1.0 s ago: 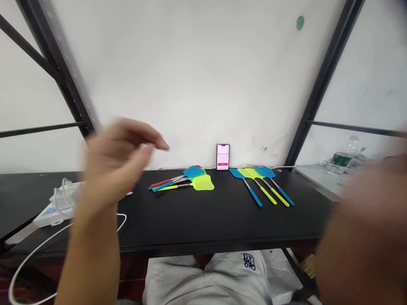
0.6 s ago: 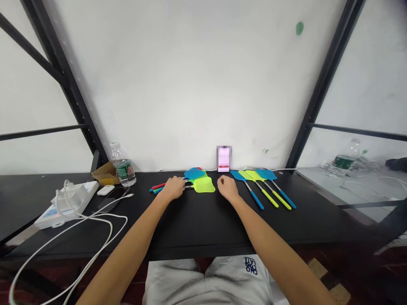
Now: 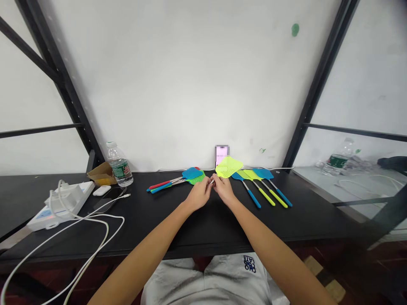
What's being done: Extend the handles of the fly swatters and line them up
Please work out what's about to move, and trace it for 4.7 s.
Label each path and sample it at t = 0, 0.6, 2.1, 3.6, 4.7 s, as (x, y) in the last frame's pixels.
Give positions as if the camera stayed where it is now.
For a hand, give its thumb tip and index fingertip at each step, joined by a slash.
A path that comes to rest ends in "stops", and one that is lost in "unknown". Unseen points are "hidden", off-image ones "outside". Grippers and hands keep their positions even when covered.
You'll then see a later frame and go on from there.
yellow-green fly swatter head: (229, 166) (225, 168) (232, 163) (248, 165) (265, 161)
telescopic metal swatter rod: (212, 180) (211, 181) (213, 181) hidden (234, 184)
yellow-green swatter handle grip: hidden hidden hidden (221, 190) (208, 190)
left hand: (212, 185)/(212, 187) (210, 185)/(210, 190) (210, 188)/(212, 188) (222, 195)/(219, 196) (213, 194)/(205, 199)

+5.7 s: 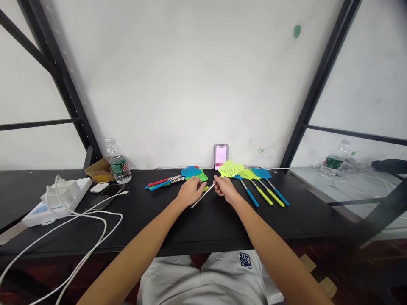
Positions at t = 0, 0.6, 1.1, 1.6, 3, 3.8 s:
yellow-green fly swatter head: (231, 169) (232, 166) (222, 169) (219, 169) (219, 181) (215, 184)
telescopic metal swatter rod: (203, 195) (211, 185) (190, 210) (190, 207) (193, 208) (210, 188)
left hand: (205, 184)/(200, 188) (210, 191)/(207, 195) (212, 185)/(209, 190) (213, 182)/(209, 190) (211, 193)/(213, 194) (210, 192)/(208, 198)
right hand: (213, 175)/(215, 183) (221, 168)/(219, 176) (213, 176)/(211, 180) (210, 176)/(213, 179) (221, 183)/(226, 187) (219, 175)/(222, 186)

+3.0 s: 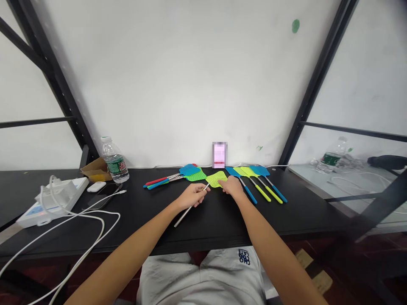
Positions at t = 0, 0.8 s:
telescopic metal swatter rod: (191, 207) (207, 186)
right hand: (219, 181)/(224, 185) (217, 173)/(220, 184)

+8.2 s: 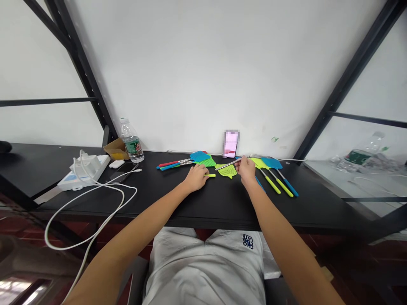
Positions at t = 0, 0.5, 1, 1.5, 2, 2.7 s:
yellow-green fly swatter head: (227, 171) (227, 171) (227, 171) (227, 171) (225, 171) (234, 162)
telescopic metal swatter rod: (229, 164) (228, 163) (228, 162) (220, 166) (217, 160) (214, 161)
yellow-green swatter handle grip: (211, 175) (209, 170) (211, 169) (212, 170) (206, 167) (205, 169)
left hand: (208, 175)/(208, 177) (207, 172)/(208, 172) (208, 172)/(210, 172) (212, 172)/(211, 174) (212, 166)/(210, 171) (209, 169)/(206, 172)
right hand: (242, 153)/(238, 161) (242, 154)/(238, 161) (239, 154)/(237, 160) (228, 158)/(224, 164) (234, 155)/(229, 163) (232, 161)/(236, 163)

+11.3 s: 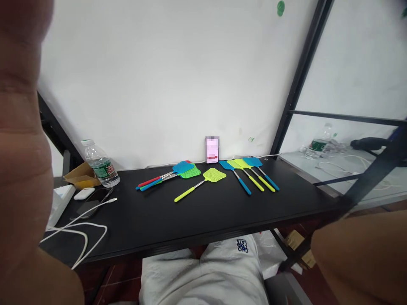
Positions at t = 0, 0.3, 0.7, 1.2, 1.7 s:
yellow-green fly swatter head: (214, 175) (214, 175) (212, 175) (215, 168) (219, 162)
yellow-green swatter handle grip: (184, 194) (184, 194) (185, 194) (188, 184) (194, 185)

